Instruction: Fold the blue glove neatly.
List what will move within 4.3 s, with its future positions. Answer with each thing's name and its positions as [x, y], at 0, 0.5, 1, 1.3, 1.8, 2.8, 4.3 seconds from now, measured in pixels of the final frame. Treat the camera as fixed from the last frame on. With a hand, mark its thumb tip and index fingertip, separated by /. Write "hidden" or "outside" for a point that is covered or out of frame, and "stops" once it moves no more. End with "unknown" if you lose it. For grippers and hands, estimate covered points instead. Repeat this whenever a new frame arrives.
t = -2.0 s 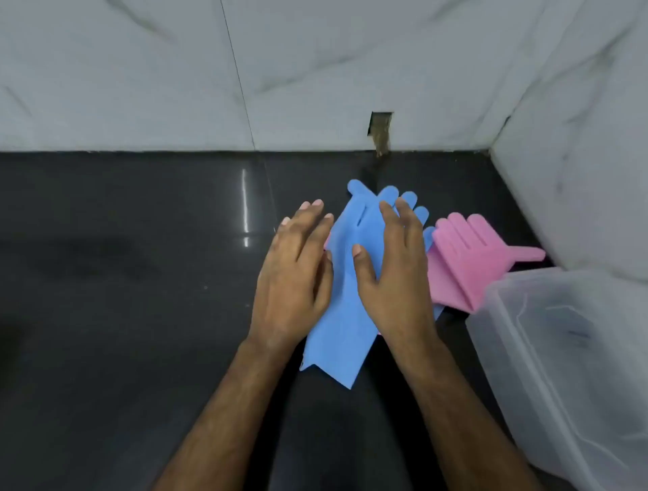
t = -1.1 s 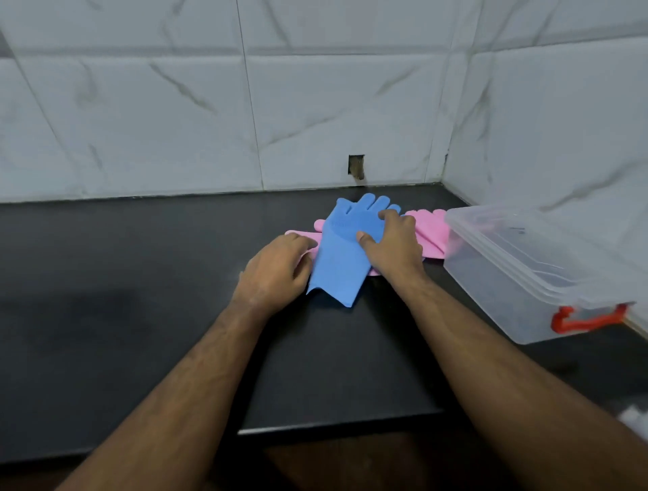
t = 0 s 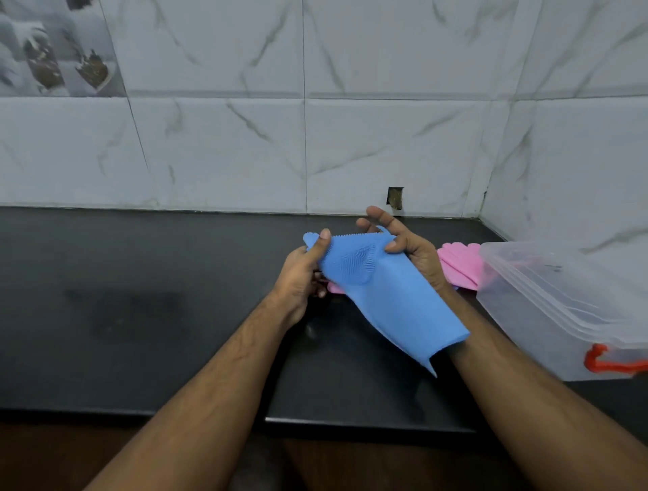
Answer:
blue rubber glove: [383, 283] [363, 338] [338, 359] [316, 354] [290, 337] [284, 340] [284, 368]
blue rubber glove: [387, 244] [387, 244] [387, 244] [387, 244] [387, 244] [387, 244] [375, 238]
pink rubber glove: [335, 289] [335, 289] [335, 289] [335, 289] [335, 289] [418, 289] [399, 298]
left hand: [330, 231]/[341, 255] [318, 299]/[322, 297] [302, 312]/[313, 294] [268, 300]/[269, 289] [248, 273]/[241, 271] [299, 285]/[299, 266] [368, 250]/[359, 271]
right hand: [383, 249]/[367, 215] [371, 306]/[361, 285] [364, 324]/[357, 321] [314, 308]/[327, 290] [290, 286]/[294, 286] [353, 261]/[364, 265] [384, 256]/[378, 249]

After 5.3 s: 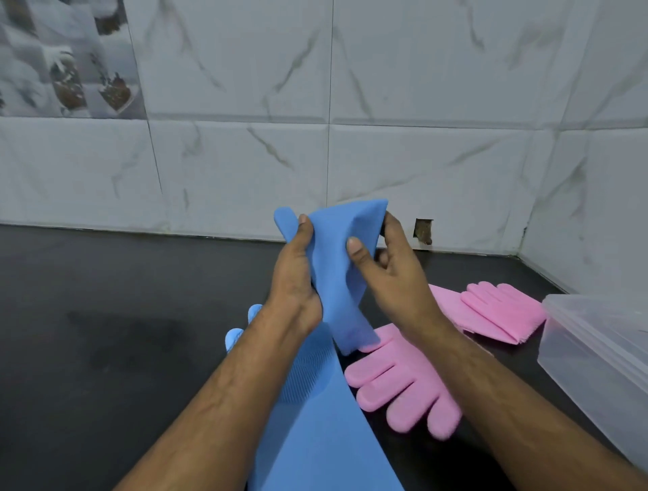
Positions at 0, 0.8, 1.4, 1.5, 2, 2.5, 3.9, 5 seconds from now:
blue rubber glove: [337, 263] [328, 378] [315, 438] [311, 444] [319, 423] [309, 409] [305, 403] [301, 403]
left hand: [312, 217]/[339, 232] [289, 316]/[298, 321] [237, 300]/[266, 319] [254, 318]/[252, 316] [257, 325]/[243, 296] [244, 303]/[245, 287] [249, 322]/[230, 296] [236, 319]/[233, 311]
right hand: [351, 237]/[361, 215] [324, 330]/[314, 300] [321, 358]/[316, 328] [310, 353]/[310, 326] [311, 317]/[304, 307] [322, 313]/[312, 284] [336, 338]/[313, 309] [324, 334]/[325, 326]

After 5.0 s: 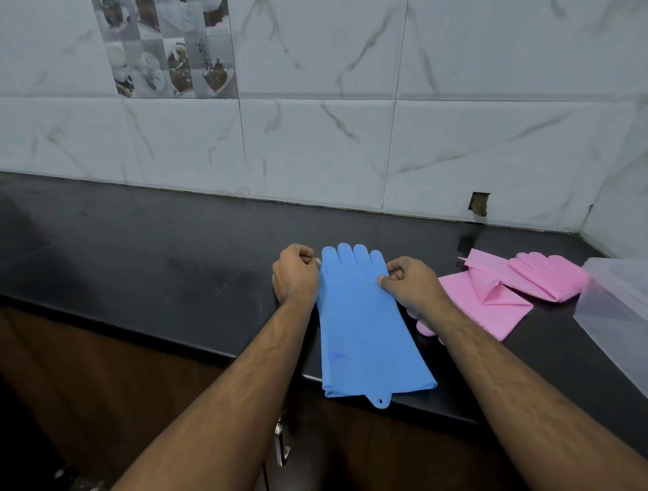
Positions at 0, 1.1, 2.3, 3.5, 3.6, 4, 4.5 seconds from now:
blue rubber glove: [362, 322] [366, 338] [371, 343] [363, 313] [362, 310] [363, 308] [360, 313]
left hand: [313, 260]/[310, 254] [339, 259]/[339, 251] [340, 252]/[336, 248] [280, 222]/[298, 240] [290, 234]/[298, 251] [310, 274]/[302, 260] [304, 272]/[298, 252]
right hand: [381, 277]/[382, 272] [377, 263]/[383, 255] [379, 259]/[383, 250] [373, 263]/[374, 271] [377, 270]/[377, 275] [400, 300]/[401, 311] [397, 302]/[404, 314]

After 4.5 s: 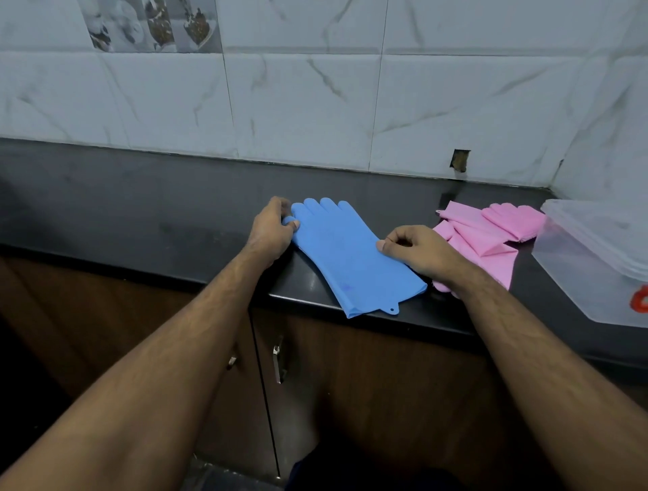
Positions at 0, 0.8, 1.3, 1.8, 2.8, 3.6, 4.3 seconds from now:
blue rubber glove: [346, 255] [353, 257] [344, 254] [342, 254] [334, 215] [330, 207] [332, 213]
left hand: [294, 222]/[289, 204] [340, 245]/[336, 232] [335, 248]/[335, 234] [337, 248]/[333, 235] [308, 203]/[317, 226] [303, 199]/[291, 214] [301, 200]/[288, 216]
right hand: [378, 241]/[384, 253] [379, 260]/[368, 237] [366, 248]/[372, 245] [366, 242]/[366, 241] [362, 198]/[375, 200] [356, 192]/[368, 204] [359, 195]/[366, 210]

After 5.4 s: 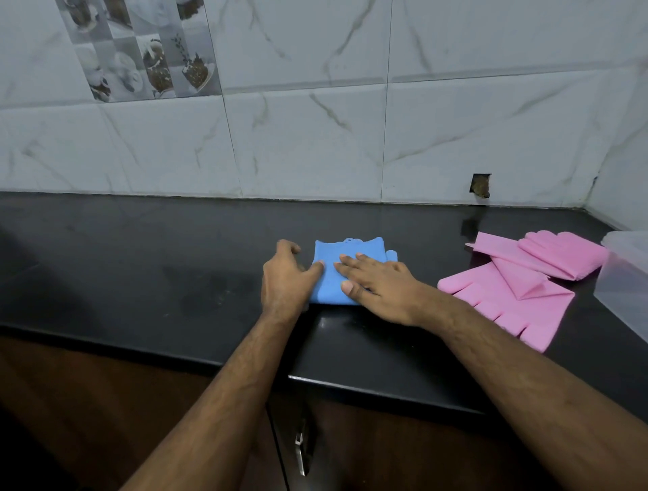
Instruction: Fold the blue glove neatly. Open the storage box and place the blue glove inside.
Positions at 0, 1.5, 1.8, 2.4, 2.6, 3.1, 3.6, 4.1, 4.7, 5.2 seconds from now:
clear plastic box lid: [630, 249] [630, 249] [630, 249] [630, 249] [641, 265] [639, 271] [642, 259] [627, 248] [494, 290] [492, 339]
left hand: [319, 260]/[302, 255] [537, 311]/[528, 274] [628, 316]/[596, 276] outside/[602, 238] [640, 237]/outside outside/[625, 242] outside/[617, 241] [583, 253]/[589, 250] [462, 302]/[465, 292] [445, 356]/[461, 342]
right hand: [343, 282]/[336, 263] [621, 366]/[630, 313] outside outside outside outside outside outside outside outside

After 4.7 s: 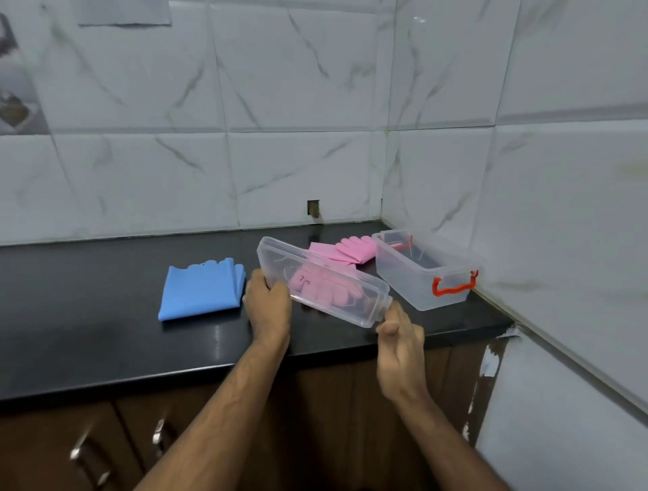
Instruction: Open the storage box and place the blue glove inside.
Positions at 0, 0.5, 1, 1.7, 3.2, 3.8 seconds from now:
blue rubber glove: [202, 290] [202, 290] [202, 290] [202, 290] [206, 280] [186, 313]
clear plastic box lid: [324, 282] [322, 322] [318, 332] [310, 298] stops
left hand: [278, 288]/[281, 281] [270, 328]/[280, 315] [249, 323]/[280, 320] [297, 309]/[291, 297] [164, 296]/[160, 315] [101, 328]/[188, 332]
right hand: [390, 315]/[366, 312] [386, 293]/[364, 313] [378, 310]/[367, 322] [335, 286]/[343, 292] [210, 304]/[202, 304] [223, 317]/[210, 309]

